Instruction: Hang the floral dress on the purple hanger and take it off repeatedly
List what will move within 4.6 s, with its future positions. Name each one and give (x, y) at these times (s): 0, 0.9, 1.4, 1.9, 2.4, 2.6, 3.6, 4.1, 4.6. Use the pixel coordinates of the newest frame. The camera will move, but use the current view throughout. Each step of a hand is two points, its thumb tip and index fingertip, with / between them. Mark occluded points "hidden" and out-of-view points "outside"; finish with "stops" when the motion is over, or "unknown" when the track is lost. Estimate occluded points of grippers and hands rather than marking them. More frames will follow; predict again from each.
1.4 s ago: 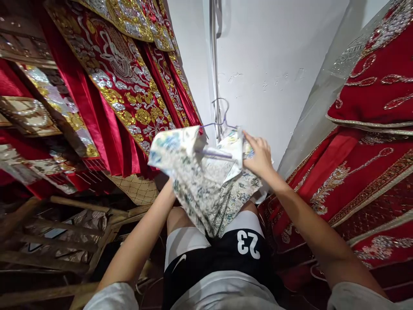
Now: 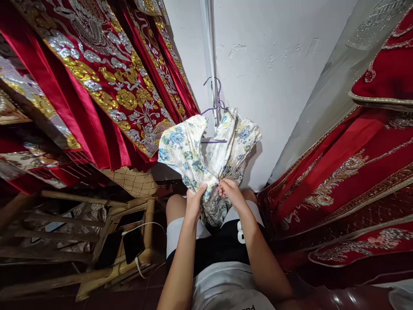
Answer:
floral dress: (210, 159) (216, 154) (221, 162) (221, 157) (222, 185) (220, 194) (217, 174) (216, 165) (204, 170)
purple wire hanger: (214, 122) (214, 122) (214, 122) (214, 122) (214, 122) (214, 122) (214, 122) (214, 122) (222, 125)
left hand: (205, 183)/(195, 176) (229, 193)/(229, 195) (223, 119)/(223, 123) (175, 158)/(178, 158) (199, 167)/(203, 169) (213, 168)/(216, 170) (191, 177)/(188, 176) (179, 148)/(178, 149) (188, 137)/(187, 133)
right hand: (218, 180)/(220, 188) (231, 108)/(230, 118) (226, 122)/(227, 132) (233, 162)/(232, 169) (238, 166)/(236, 175) (226, 169)/(220, 171) (228, 137)/(226, 129) (242, 140)/(239, 139) (231, 151)/(228, 148)

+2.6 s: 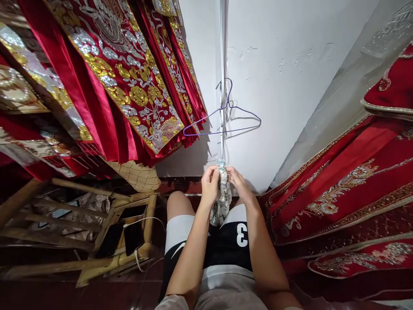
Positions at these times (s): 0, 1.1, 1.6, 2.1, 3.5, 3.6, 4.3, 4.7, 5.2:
floral dress: (222, 194) (220, 174) (219, 165) (207, 169) (224, 154) (235, 149) (212, 143) (213, 156) (207, 155)
purple wire hanger: (225, 121) (225, 121) (225, 121) (230, 129) (234, 98) (240, 98) (227, 112) (219, 120) (219, 120)
left hand: (217, 168)/(219, 170) (194, 175)/(191, 174) (185, 146)/(183, 147) (194, 136)/(194, 131) (188, 109)/(188, 114) (203, 110)/(200, 112) unknown
right hand: (230, 170)/(224, 171) (234, 138)/(232, 130) (247, 142)/(245, 141) (236, 152)/(232, 149) (288, 115)/(272, 115) (308, 111)/(280, 108) (226, 182)/(220, 178) (228, 179)/(228, 189) (225, 177)/(226, 188)

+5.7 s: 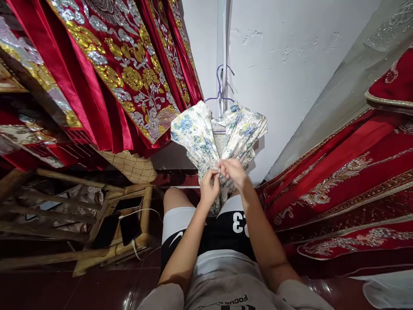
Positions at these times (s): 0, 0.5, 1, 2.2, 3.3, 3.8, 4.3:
floral dress: (216, 145) (218, 155) (209, 147) (229, 175) (218, 152) (222, 148) (218, 160)
left hand: (219, 176)/(220, 177) (216, 135)/(218, 128) (157, 102)/(162, 108) (221, 163)/(221, 168) (192, 114)/(192, 112) (187, 113)/(186, 112) (201, 132)/(201, 122)
right hand: (219, 158)/(218, 165) (218, 110)/(217, 121) (216, 150)/(218, 158) (228, 154)/(228, 150) (252, 124)/(253, 109) (265, 115)/(264, 119) unknown

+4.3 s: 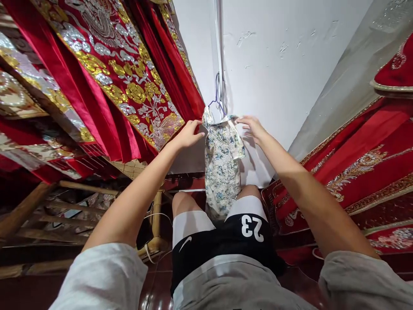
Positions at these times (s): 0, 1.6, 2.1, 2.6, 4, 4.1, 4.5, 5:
floral dress: (223, 162) (177, 158) (211, 158) (220, 158) (226, 148) (224, 149) (227, 157) (225, 149)
purple wire hanger: (216, 108) hidden hidden (227, 114) stops

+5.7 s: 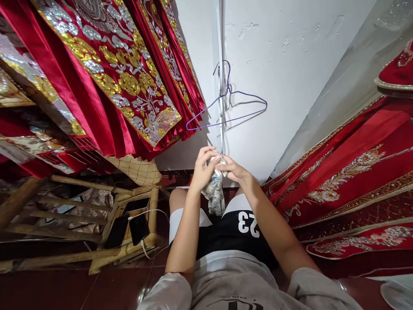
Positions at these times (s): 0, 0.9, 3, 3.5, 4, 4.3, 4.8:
floral dress: (216, 188) (221, 157) (206, 167) (210, 147) (212, 152) stops
left hand: (218, 158)/(221, 158) (191, 130)/(189, 131) unknown
right hand: (212, 167)/(208, 164) (249, 130)/(257, 135) (247, 171)/(213, 133) (238, 166)/(231, 165) (225, 168)/(227, 174) (227, 168)/(228, 176) (230, 174)/(234, 181)

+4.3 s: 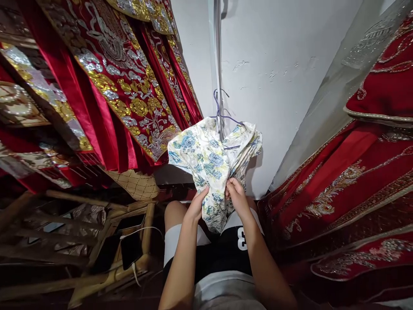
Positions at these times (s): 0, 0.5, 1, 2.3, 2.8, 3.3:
floral dress: (213, 165) (212, 168) (217, 164) (211, 159) (216, 175) (231, 184)
left hand: (210, 186)/(213, 183) (194, 183)/(196, 186) (224, 194)/(220, 194) (158, 127)/(165, 131) unknown
right hand: (226, 181)/(227, 189) (229, 187)/(233, 194) (221, 189)/(222, 196) (220, 165)/(223, 172) (224, 190)/(227, 197) (235, 174)/(217, 175)

